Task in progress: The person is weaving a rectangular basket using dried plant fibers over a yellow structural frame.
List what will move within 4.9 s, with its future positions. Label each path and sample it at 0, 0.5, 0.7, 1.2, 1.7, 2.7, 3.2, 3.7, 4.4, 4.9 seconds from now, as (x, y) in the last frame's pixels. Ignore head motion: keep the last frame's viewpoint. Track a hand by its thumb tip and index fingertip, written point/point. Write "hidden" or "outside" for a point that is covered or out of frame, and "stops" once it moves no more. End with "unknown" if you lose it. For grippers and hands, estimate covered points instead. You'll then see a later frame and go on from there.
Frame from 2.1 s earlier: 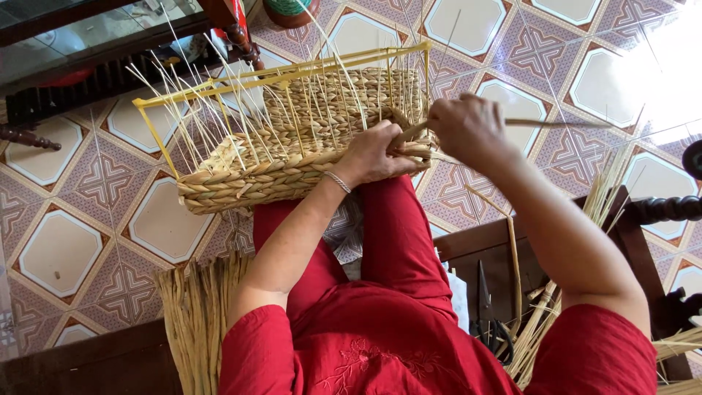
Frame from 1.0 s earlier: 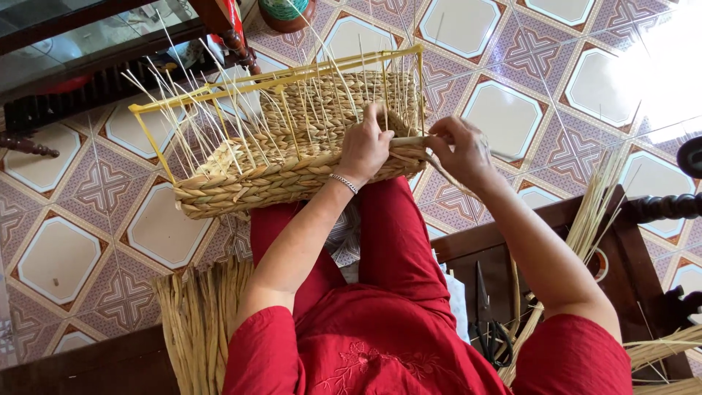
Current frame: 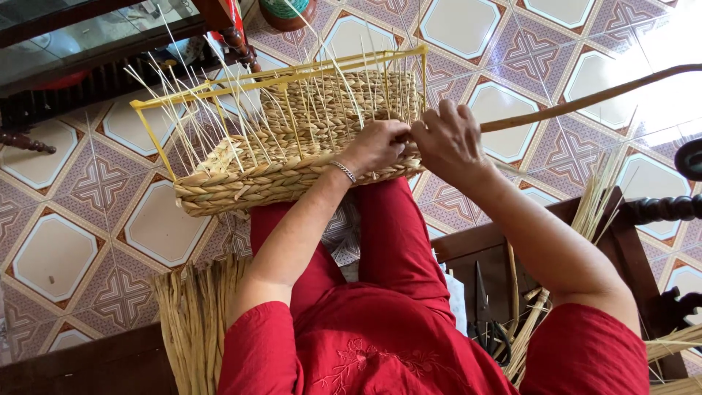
short dried fiber strand: (499, 130) (524, 125) (517, 146) (515, 153) (493, 162) (439, 139) (468, 142) (418, 142) (415, 141) (430, 143)
dried fiber strand: (559, 109) (468, 180) (457, 166) (460, 182) (445, 166) (458, 94) (495, 117) (438, 61) (441, 59) (410, 75)
left hand: (408, 146)/(409, 144) (419, 147)/(409, 138) (416, 155)/(410, 135) (419, 146)/(415, 143) (403, 129)/(396, 124) (417, 135)/(412, 133) (417, 151)/(412, 137) (411, 125)/(402, 117) (408, 129)/(400, 124) (406, 138)/(408, 143)
right hand: (413, 123)/(422, 130) (414, 134)/(431, 138) (418, 137)/(429, 139) (422, 135)/(428, 139) (416, 140)/(430, 143) (465, 111)/(464, 101) (423, 143)/(422, 136) (420, 147)/(424, 145) (421, 138)/(423, 124) (423, 119)/(414, 108)

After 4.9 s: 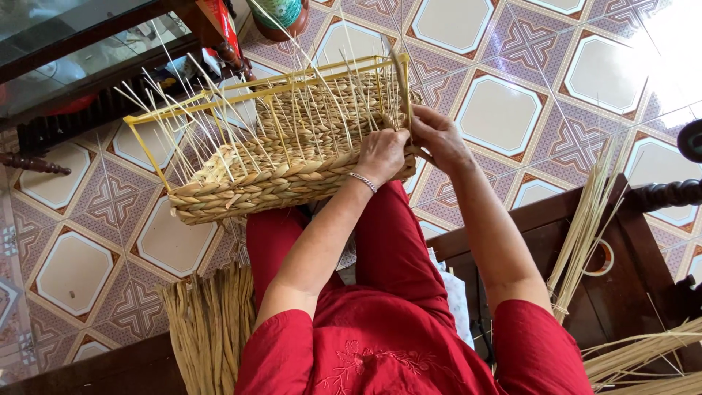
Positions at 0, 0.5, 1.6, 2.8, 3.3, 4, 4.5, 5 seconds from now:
woven basket with yellow frame: (285, 143) (281, 142) (285, 140) (242, 166) (276, 170) (279, 195) (287, 193) (272, 199)
short dried fiber strand: (423, 144) (437, 144) (428, 145) (316, 171) (282, 221) (262, 235) (247, 221) (263, 235)
dried fiber strand: (399, 77) (410, 181) hidden (335, 205) (273, 293) (285, 277) (287, 297) (278, 296)
left hand: (399, 140)/(401, 144) (409, 138)/(400, 145) (415, 129)/(405, 148) (257, 198)/(233, 214) (191, 250)/(191, 239) (220, 222)/(216, 203) (254, 246)/(250, 242) (236, 242)/(226, 240)
right hand: (413, 120)/(404, 110) (442, 136)/(431, 133) (426, 130)/(426, 132) (363, 137)/(359, 133) (390, 179)/(400, 151) (285, 242)/(281, 224) (237, 218)/(241, 214) (270, 241)/(278, 224)

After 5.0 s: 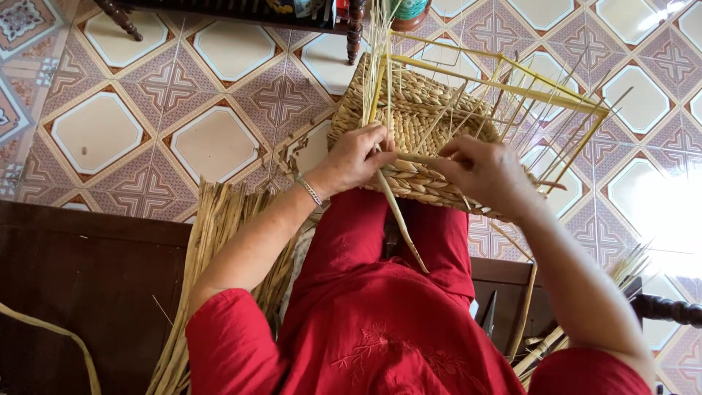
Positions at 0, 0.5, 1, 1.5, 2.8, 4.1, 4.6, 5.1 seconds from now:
dried fiber strand: (400, 222) (400, 223) (406, 218) (406, 218) (402, 222) (410, 191) (430, 158) (445, 165)
long dried fiber strand: hidden hidden hidden hidden (548, 215) (494, 209) (449, 249) (464, 250)
left hand: (397, 157)/(388, 151) (401, 158)/(396, 138) (373, 137)/(375, 126) (261, 229)/(253, 213) (400, 151)/(388, 144) (409, 147)/(425, 133) (406, 181)/(428, 161) (435, 177)/(420, 169)
right hand: (435, 169)/(442, 159) (427, 170)/(445, 174) (431, 171)/(449, 182) (433, 170)/(451, 181) (594, 163)/(598, 154) (415, 203)/(420, 199) (456, 161)/(453, 146) (471, 161)/(472, 174)

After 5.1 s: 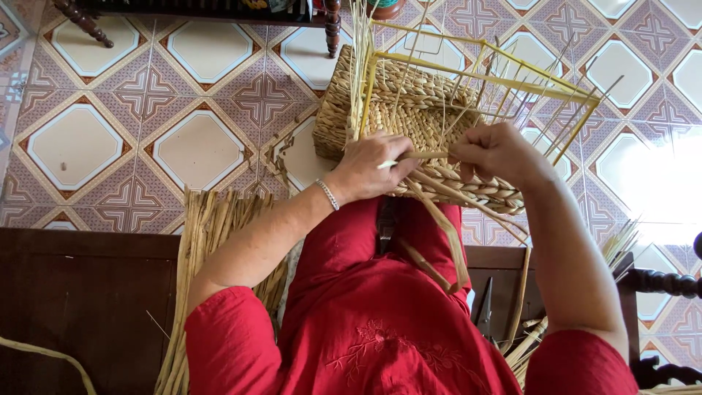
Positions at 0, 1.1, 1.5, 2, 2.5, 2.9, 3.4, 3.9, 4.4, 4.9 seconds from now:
long dried fiber strand: (452, 239) (429, 239) (439, 233) (482, 241) (451, 257) (448, 256) (414, 189) (442, 248) (446, 241) (439, 243)
long dried fiber strand: hidden hidden hidden hidden hidden hidden (292, 205) (412, 227) (446, 173) (516, 191)
left hand: (418, 169)/(403, 162) (404, 140)/(402, 139) (403, 141)/(398, 142) (397, 137)/(396, 137) (282, 179)/(279, 173) (245, 227)/(243, 224) (283, 216)/(282, 216) (373, 177)/(369, 173) (391, 162)/(388, 158) (390, 178)/(379, 182)
right hand: (453, 151)/(455, 163) (429, 233)/(459, 167) (445, 269)/(439, 224) (533, 201)/(539, 193) (420, 180)/(419, 164) (419, 180)/(419, 163) (424, 189)/(425, 175) (598, 176)/(582, 166) (483, 170)/(483, 166) (403, 167)/(416, 165)

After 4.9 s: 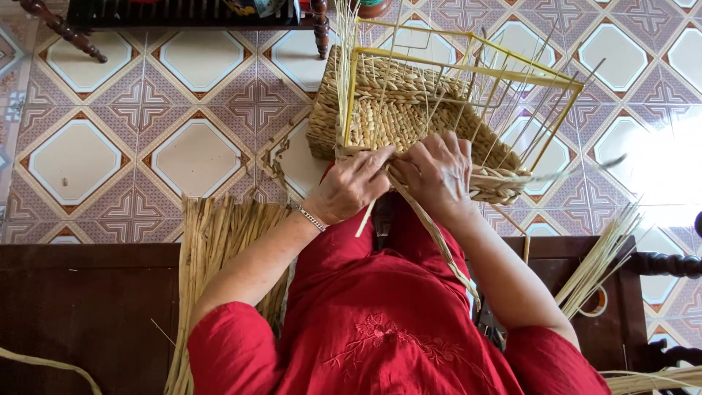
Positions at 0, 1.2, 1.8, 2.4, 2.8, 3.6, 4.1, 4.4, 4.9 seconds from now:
long dried fiber strand: (437, 236) (448, 235) (435, 217) (432, 196) (438, 164) (535, 166) (531, 190) (505, 184) (561, 104)
long dried fiber strand: (510, 179) (422, 160) (418, 149) (471, 171) (465, 182) (453, 209) (445, 210) (448, 196) (454, 204)
left hand: (384, 173)/(373, 178) (408, 185)/(397, 172) (399, 154)/(396, 158) (407, 141)/(406, 147) (399, 170)/(425, 144) (415, 160)/(416, 161) (428, 143)/(431, 130) (431, 154)/(436, 150) (431, 162)/(428, 157)
right hand: (397, 162)/(410, 160) (435, 151)/(447, 154) (417, 153)/(442, 151) (424, 202)/(430, 190) (457, 167)/(454, 157) (432, 154)/(460, 155) (450, 174)/(463, 172) (447, 207)/(453, 185) (482, 148)/(477, 144)

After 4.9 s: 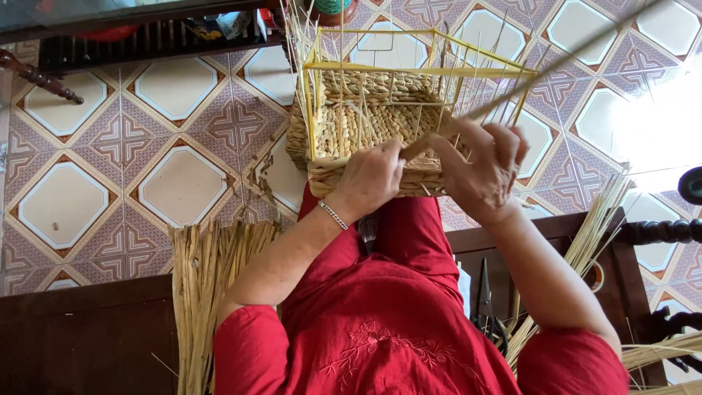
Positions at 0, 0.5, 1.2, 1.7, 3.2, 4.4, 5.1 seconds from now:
woven basket with yellow frame: (400, 121) (399, 122) (404, 123) (390, 119) (380, 118) stops
long dried fiber strand: (516, 88) (486, 69) (349, 91) (411, 97) (519, 204) (441, 224) (449, 173)
long dried fiber strand: (428, 199) (435, 206) (438, 198) (427, 199) (428, 198) (518, 156) (503, 192)
left hand: (402, 160)/(398, 156) (403, 145)/(398, 140) (420, 145)/(397, 145) (406, 138)/(400, 111) (405, 145)/(402, 145) (401, 166)/(401, 154) (409, 150)/(422, 144)
right hand: (441, 143)/(433, 140) (422, 147)/(419, 131) (442, 154)/(441, 123) (457, 148)/(448, 153) (427, 203)/(433, 191) (418, 156)/(446, 152) (438, 183)/(436, 168)

